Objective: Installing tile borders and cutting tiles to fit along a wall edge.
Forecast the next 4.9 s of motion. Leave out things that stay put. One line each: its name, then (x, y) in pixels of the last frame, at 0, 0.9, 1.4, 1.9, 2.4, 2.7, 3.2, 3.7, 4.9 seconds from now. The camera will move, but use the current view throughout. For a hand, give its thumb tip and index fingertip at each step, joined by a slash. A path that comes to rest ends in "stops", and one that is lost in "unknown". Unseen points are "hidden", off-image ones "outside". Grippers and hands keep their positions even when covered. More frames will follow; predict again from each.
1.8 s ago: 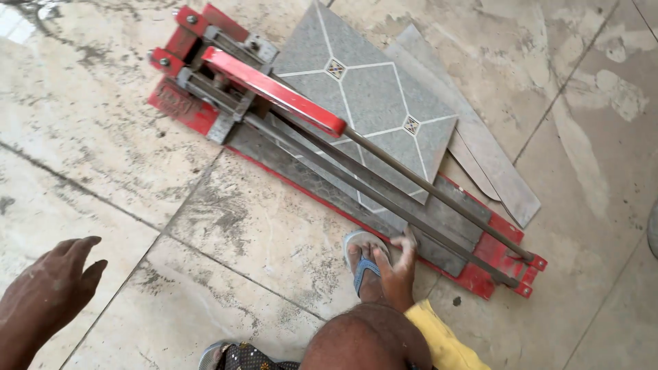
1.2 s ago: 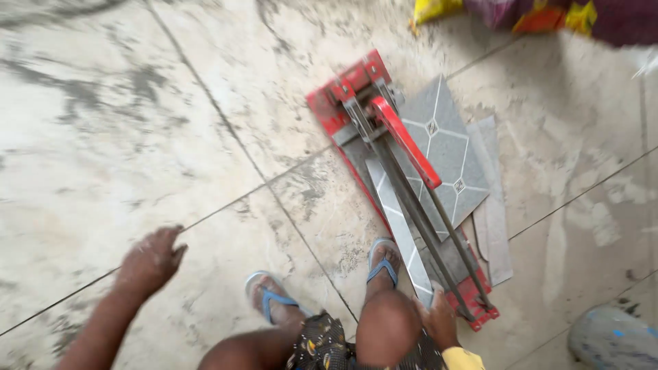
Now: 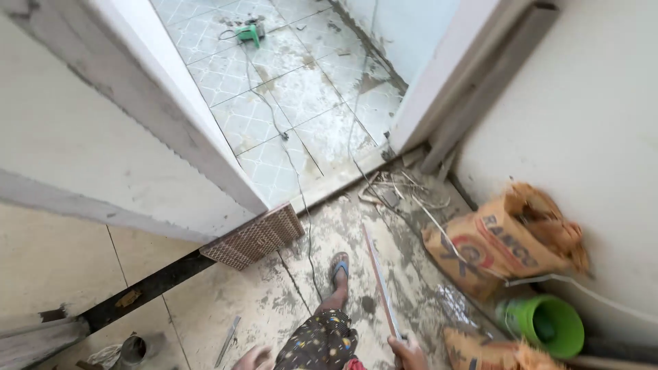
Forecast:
narrow grey cut tile strip: (380, 283) (240, 33) outside outside outside outside outside outside outside
right hand: (390, 342)/(394, 339) outside outside outside outside outside outside outside outside

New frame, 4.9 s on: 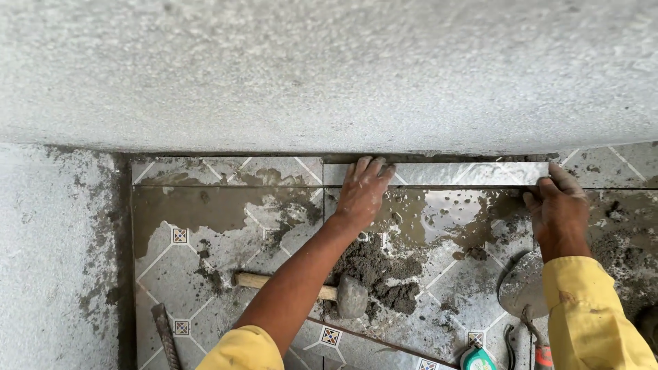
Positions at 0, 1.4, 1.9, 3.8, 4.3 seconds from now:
narrow grey cut tile strip: (437, 174) (440, 172) (445, 173) hidden (205, 282)
teal tape measure: (477, 361) (477, 361) (477, 361) (483, 360) (379, 351)
left hand: (375, 184)/(391, 165) (394, 186)/(396, 165) (399, 188)/(398, 180) unknown
right hand: (547, 176)/(549, 161) (539, 180)/(546, 167) (565, 181)/(567, 172) (469, 367)/(499, 350) (370, 369)/(382, 331)

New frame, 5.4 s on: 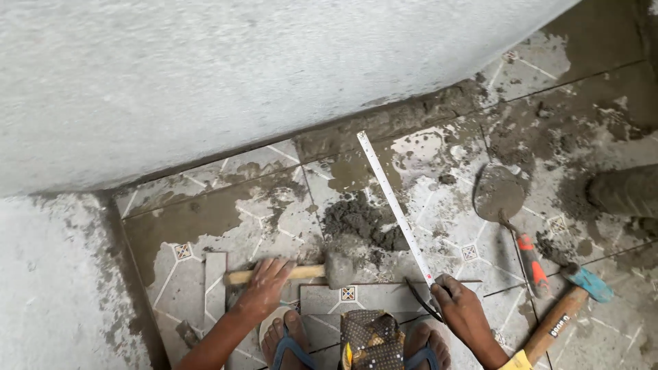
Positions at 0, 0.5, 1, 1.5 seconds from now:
teal tape measure: (440, 290) (497, 250) (487, 246) (487, 246)
left hand: (271, 283)/(291, 261) (281, 287)/(280, 264) (279, 290)/(277, 266) (277, 290)/(274, 267)
right hand: (435, 286)/(438, 292) (494, 246)/(496, 249) (486, 242)/(489, 246) (488, 241)/(491, 242)

